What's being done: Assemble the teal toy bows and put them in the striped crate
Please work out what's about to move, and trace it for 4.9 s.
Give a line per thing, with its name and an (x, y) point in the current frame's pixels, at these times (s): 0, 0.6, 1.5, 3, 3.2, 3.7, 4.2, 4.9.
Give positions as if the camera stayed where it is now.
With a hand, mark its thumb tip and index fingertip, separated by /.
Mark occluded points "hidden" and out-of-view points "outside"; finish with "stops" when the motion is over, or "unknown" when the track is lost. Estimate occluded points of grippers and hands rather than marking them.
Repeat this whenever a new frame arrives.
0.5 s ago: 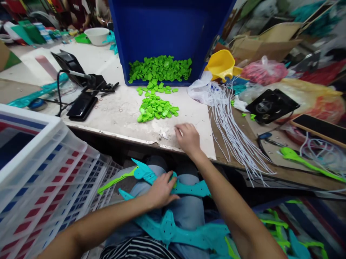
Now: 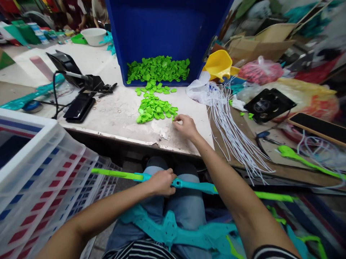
small green plastic cap: (175, 118) hidden hidden (179, 187) (178, 187) (177, 189) hidden hidden
left hand: (174, 188)/(176, 179) (178, 185)/(174, 183) (178, 185)/(174, 183) (179, 179)/(177, 181) (178, 179)/(176, 182) (181, 187)/(173, 183) (177, 187)/(183, 180) (201, 221)/(203, 213)
right hand: (174, 123)/(172, 123) (186, 137)/(190, 131) (181, 139)/(178, 140) (180, 194)/(175, 188) (179, 193)/(175, 187) (175, 189)/(179, 173) (218, 171)/(213, 166) (258, 218)/(255, 217)

